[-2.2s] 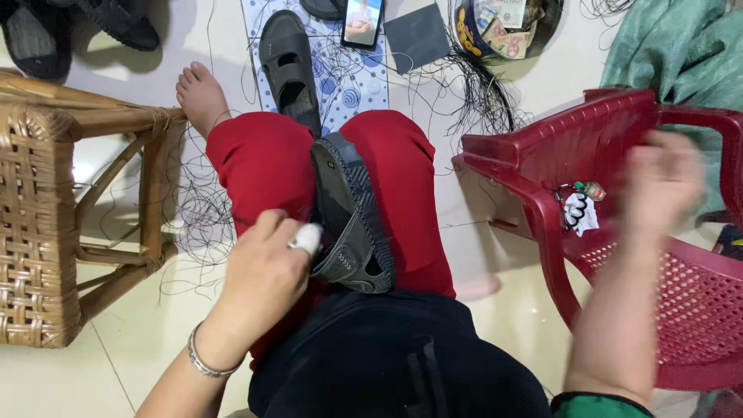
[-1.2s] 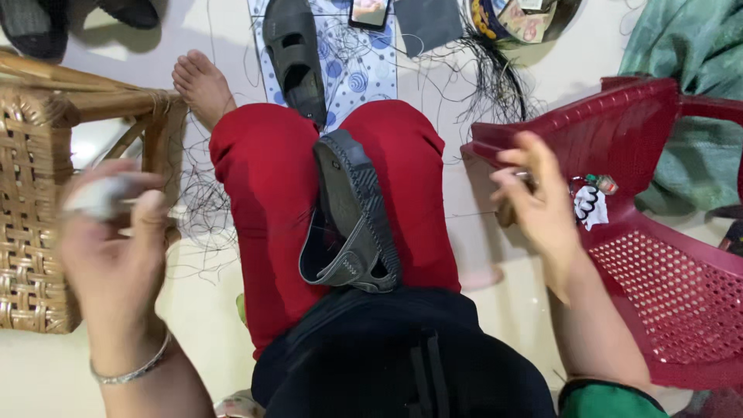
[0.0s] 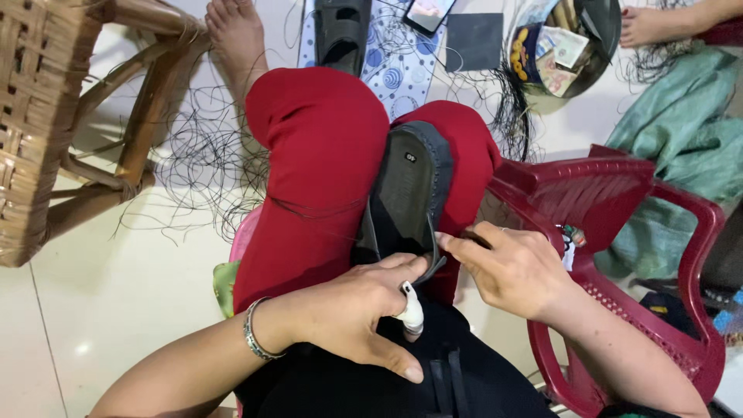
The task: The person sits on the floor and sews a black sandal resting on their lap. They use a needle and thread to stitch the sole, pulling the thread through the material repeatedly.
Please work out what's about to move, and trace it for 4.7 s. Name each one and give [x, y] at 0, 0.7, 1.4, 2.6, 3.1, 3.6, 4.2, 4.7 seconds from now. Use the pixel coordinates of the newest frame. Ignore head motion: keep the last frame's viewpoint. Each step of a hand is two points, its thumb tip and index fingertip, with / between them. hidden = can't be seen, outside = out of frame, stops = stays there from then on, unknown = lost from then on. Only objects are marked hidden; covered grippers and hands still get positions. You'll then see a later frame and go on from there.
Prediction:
black sandal: [404, 203] [425, 204] [410, 202] [411, 207] [409, 203] [433, 207] [412, 199] [421, 208]
wooden-handled sewing awl: [470, 238] [444, 244] hidden [443, 247] [441, 243] [445, 243] [553, 252] [504, 264]
black sewing thread: [319, 214] [395, 220] [472, 226] [304, 206] [299, 200] [326, 193] [479, 240] [455, 256]
left hand: [411, 380]/[411, 341] [404, 280]/[405, 278] [391, 235]/[409, 209] [389, 245]/[366, 255] [383, 251]/[370, 251] [418, 240]/[413, 246] [395, 224]/[401, 204] [393, 226]/[405, 205]
right hand: [465, 253]/[444, 237] [439, 252]/[451, 249] [573, 240]/[572, 206] [440, 250]/[439, 240] [440, 249]/[439, 238] [442, 247]/[440, 231] [540, 264]/[518, 218] [471, 273]/[464, 258]

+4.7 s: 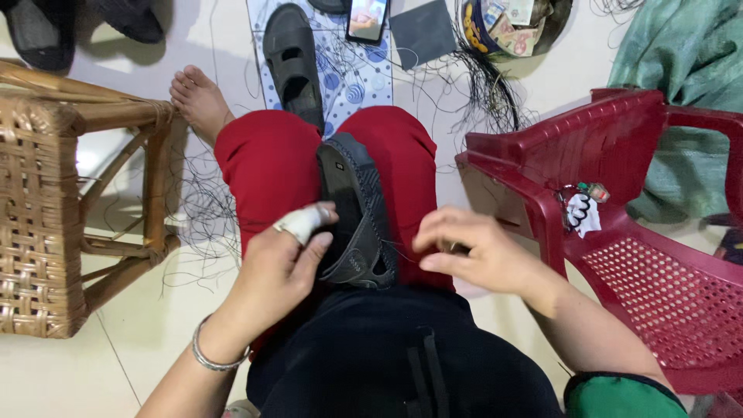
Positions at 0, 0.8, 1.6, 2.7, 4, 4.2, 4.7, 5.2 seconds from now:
wooden-handled sewing awl: [453, 246] hidden [434, 253] [418, 240] [450, 250] [454, 251] hidden hidden
black sewing thread: [401, 250] [428, 219] [298, 214] [292, 228] [410, 219] [405, 242] [336, 232] [283, 225]
left hand: [327, 237]/[335, 215] [270, 213]/[268, 199] [47, 130]/[66, 122] [348, 282]/[339, 305] [332, 235]/[336, 210] [289, 204]/[280, 184] [338, 254]/[345, 228] [188, 194]/[205, 204]
right hand: [422, 262]/[414, 250] [537, 159]/[528, 163] [410, 249]/[420, 259] [425, 256]/[394, 240] [475, 239]/[460, 208] [455, 257]/[455, 251] [418, 230]/[410, 221] outside/[735, 179]

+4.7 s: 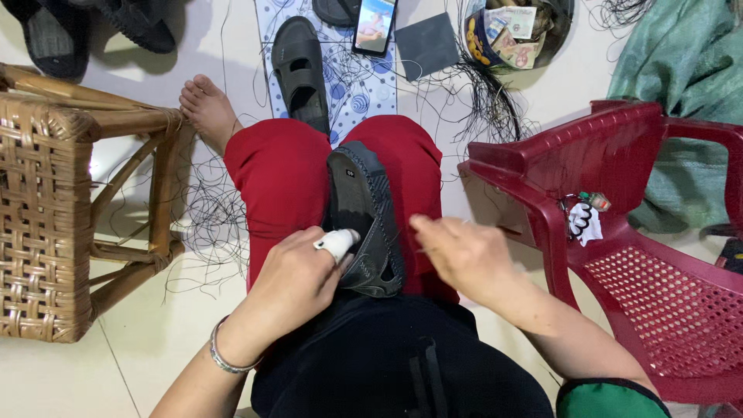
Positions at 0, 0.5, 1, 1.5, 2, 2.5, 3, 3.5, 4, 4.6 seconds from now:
wooden-handled sewing awl: hidden hidden hidden [480, 224] [413, 245] [437, 242] [402, 237] [412, 236] [510, 223] [438, 244]
black sewing thread: [342, 238] [289, 231] [294, 221] [302, 223] [275, 237] [275, 237] [275, 237] [280, 225] [428, 231] [329, 226]
left hand: [344, 260]/[352, 233] [199, 198]/[214, 208] [99, 151]/[150, 170] [138, 152]/[158, 169] [360, 278]/[316, 286] [382, 358]/[376, 328] [372, 318]/[385, 263] [361, 241]/[351, 249] [340, 224]/[340, 196] [376, 292]/[363, 271]
right hand: [423, 237]/[416, 228] outside/[735, 191] [416, 269]/[409, 266] [474, 177]/[478, 169] [427, 255]/[398, 236] [451, 257]/[402, 235] [408, 246]/[401, 227] [403, 247]/[397, 218] [505, 243]/[479, 198] [434, 238]/[422, 221]

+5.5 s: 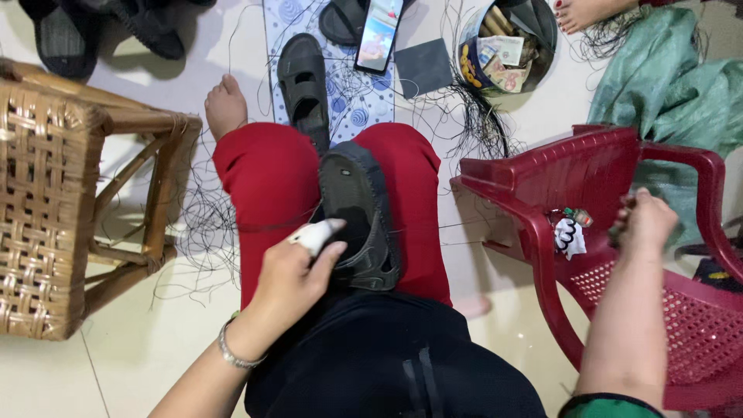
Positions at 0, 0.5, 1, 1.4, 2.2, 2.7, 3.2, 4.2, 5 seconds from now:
black sandal: [360, 217] [363, 215] [363, 215] [363, 215] [364, 208] [369, 201] [370, 209] stops
wooden-handled sewing awl: [621, 221] [444, 253] hidden hidden [424, 242] [397, 231] [486, 207] hidden [455, 239]
black sewing thread: [441, 244] [315, 210] [313, 194] [313, 211] [293, 212] [290, 205] [429, 214] [437, 209] [306, 202]
left hand: [341, 249]/[341, 224] [277, 211]/[305, 207] [168, 103]/[191, 102] [197, 178]/[204, 164] [375, 298]/[350, 296] [350, 258]/[343, 260] [345, 221]/[346, 193] [332, 234]/[319, 210] [157, 118]/[207, 145]
right hand: [636, 189]/[632, 192] [423, 253]/[411, 228] [429, 211]/[426, 245] [472, 230]/[457, 194] [424, 254]/[398, 237] [398, 240]/[398, 220] [483, 229]/[460, 197] [527, 168]/[527, 174] [429, 238]/[417, 250]

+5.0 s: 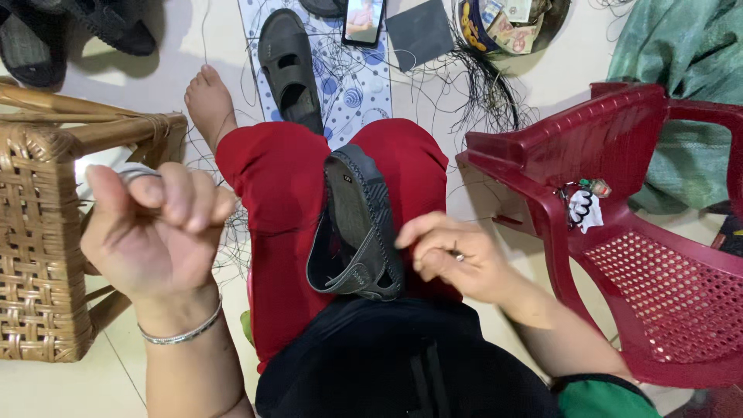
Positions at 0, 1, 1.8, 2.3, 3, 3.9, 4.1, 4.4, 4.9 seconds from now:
wooden-handled sewing awl: [453, 253] [426, 239] [400, 233] [403, 235] [496, 220] [481, 238] [468, 238] [535, 211] [613, 179]
black sewing thread: [284, 231] [281, 231] [281, 231] [256, 239] [424, 234] [430, 253] [420, 247] [274, 233] [436, 214]
left hand: [95, 170]/[154, 198] [367, 292]/[359, 311] [398, 316]/[376, 295] [362, 266]/[360, 264] [331, 260]/[310, 236] [397, 294]/[390, 297] [360, 264]/[349, 265] [345, 246]/[343, 243] [360, 246]/[352, 225]
right hand: [423, 255]/[412, 264] [426, 250]/[399, 243] [403, 244]/[400, 223] [404, 239]/[388, 214] [473, 238]/[457, 224] [456, 231]/[456, 240] [444, 239]/[447, 244] [427, 257]/[419, 254] [658, 137]/[663, 135]

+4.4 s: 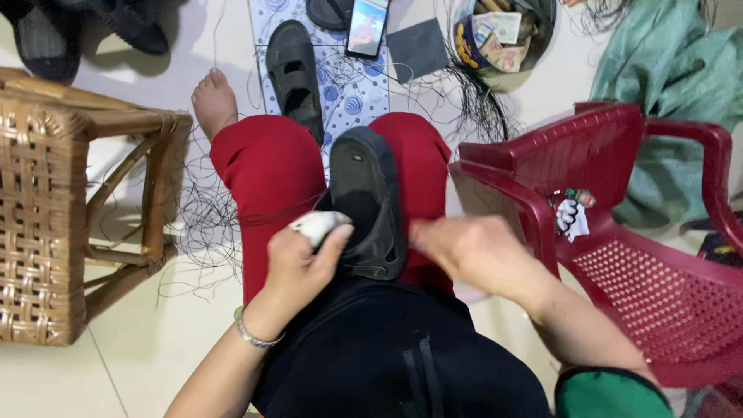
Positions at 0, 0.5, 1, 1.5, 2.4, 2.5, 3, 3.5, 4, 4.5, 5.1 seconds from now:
wooden-handled sewing awl: [523, 202] [595, 179] [449, 228] [441, 227] [424, 225] [419, 228] [393, 220] [469, 209] [427, 217] [398, 225] [404, 235]
black sewing thread: [279, 212] [430, 212] [302, 202] [297, 194] [291, 203] [291, 203] [284, 198] [421, 212] [391, 220] [366, 227] [374, 230]
left hand: [346, 224]/[344, 222] [359, 230]/[352, 211] [312, 241]/[325, 246] [150, 91]/[179, 91] [368, 282]/[355, 289] [375, 291]/[357, 292] [346, 263]/[344, 258] [309, 199]/[313, 179] [305, 185]/[291, 159] [332, 170]/[333, 158] [354, 180]/[356, 166]
right hand: [423, 240]/[415, 237] [633, 140]/[637, 139] [435, 225]/[429, 197] [437, 179]/[438, 218] [424, 235]/[402, 225] [423, 238]/[400, 227] [391, 230]/[387, 204] [477, 217]/[463, 217] [402, 219]/[398, 216] [373, 218]/[379, 224] [383, 229]/[390, 232]

